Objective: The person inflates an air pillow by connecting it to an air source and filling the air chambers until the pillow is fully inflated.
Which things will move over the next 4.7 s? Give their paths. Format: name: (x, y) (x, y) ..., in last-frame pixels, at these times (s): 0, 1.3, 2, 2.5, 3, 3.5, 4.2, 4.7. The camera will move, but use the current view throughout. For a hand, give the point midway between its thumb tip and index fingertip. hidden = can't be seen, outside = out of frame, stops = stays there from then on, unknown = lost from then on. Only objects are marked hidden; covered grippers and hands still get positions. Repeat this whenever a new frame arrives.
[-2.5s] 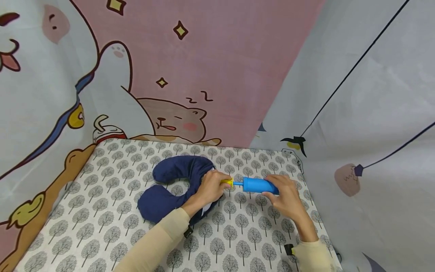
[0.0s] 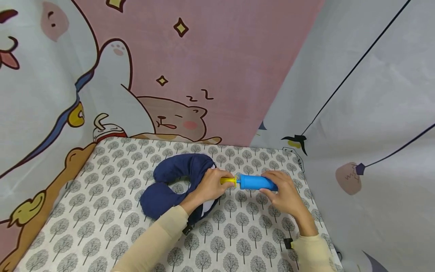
blue hand pump with yellow nozzle: (250, 182) (255, 181) (258, 182) (274, 184) (263, 184) (250, 182) (265, 184) (272, 186)
right hand: (266, 183) (272, 181) (275, 184) (296, 186) (282, 186) (265, 183) (285, 185) (295, 188)

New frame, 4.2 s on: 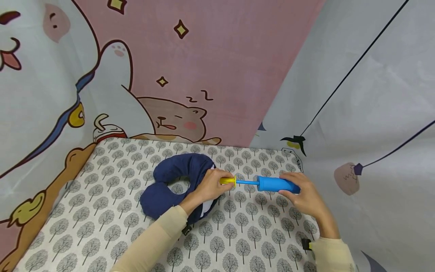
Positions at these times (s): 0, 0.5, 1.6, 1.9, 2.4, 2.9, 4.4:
blue hand pump with yellow nozzle: (264, 184) (271, 186) (250, 184) (262, 186) (276, 187) (264, 184) (273, 186)
right hand: (284, 185) (293, 188) (266, 185) (281, 187) (299, 190) (284, 186) (296, 188)

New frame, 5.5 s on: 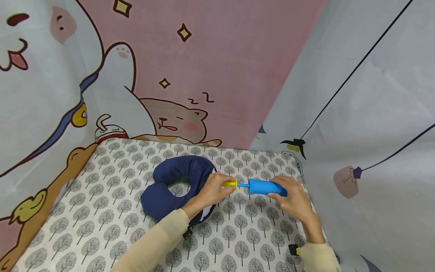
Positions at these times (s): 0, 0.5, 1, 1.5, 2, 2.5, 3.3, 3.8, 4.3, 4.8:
blue hand pump with yellow nozzle: (257, 187) (249, 186) (265, 187) (276, 186) (263, 187) (250, 186) (271, 187) (277, 187) (263, 187) (251, 186)
right hand: (275, 189) (264, 187) (284, 188) (300, 189) (282, 189) (266, 187) (294, 189) (300, 189) (281, 190) (267, 188)

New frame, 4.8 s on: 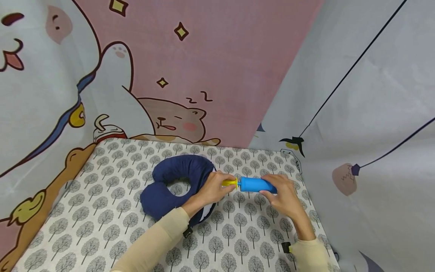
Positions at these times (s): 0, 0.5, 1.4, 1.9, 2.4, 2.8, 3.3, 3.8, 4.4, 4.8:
navy U-shaped inflatable neck pillow: (192, 189) (191, 189) (191, 189) (192, 189) (191, 190) (187, 193) stops
left hand: (241, 183) (241, 184) (242, 188) (242, 188) (241, 187) (231, 183) (219, 185) (214, 184) stops
right hand: (266, 186) (264, 186) (242, 188) stops

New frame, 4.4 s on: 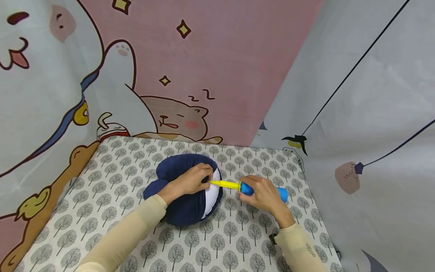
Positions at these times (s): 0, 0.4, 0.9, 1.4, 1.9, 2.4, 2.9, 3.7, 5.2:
blue hand pump with yellow nozzle: (251, 189) (251, 187) (251, 186) (252, 189) (251, 193) (252, 190) (274, 180) (281, 179) (281, 183)
right hand: (244, 188) (243, 186) (243, 186) (244, 191) (244, 195) (246, 189) (269, 176) (277, 173) (265, 171)

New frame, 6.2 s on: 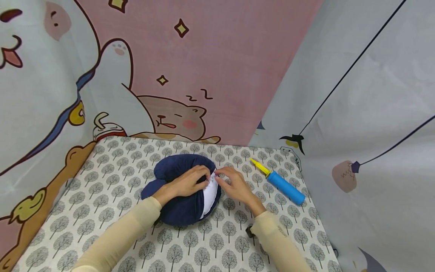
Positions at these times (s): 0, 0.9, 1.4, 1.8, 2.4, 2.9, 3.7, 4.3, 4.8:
right hand: (220, 176) (218, 179) (218, 179) (217, 179) (214, 181) (213, 182) (215, 187) (215, 188) (218, 186)

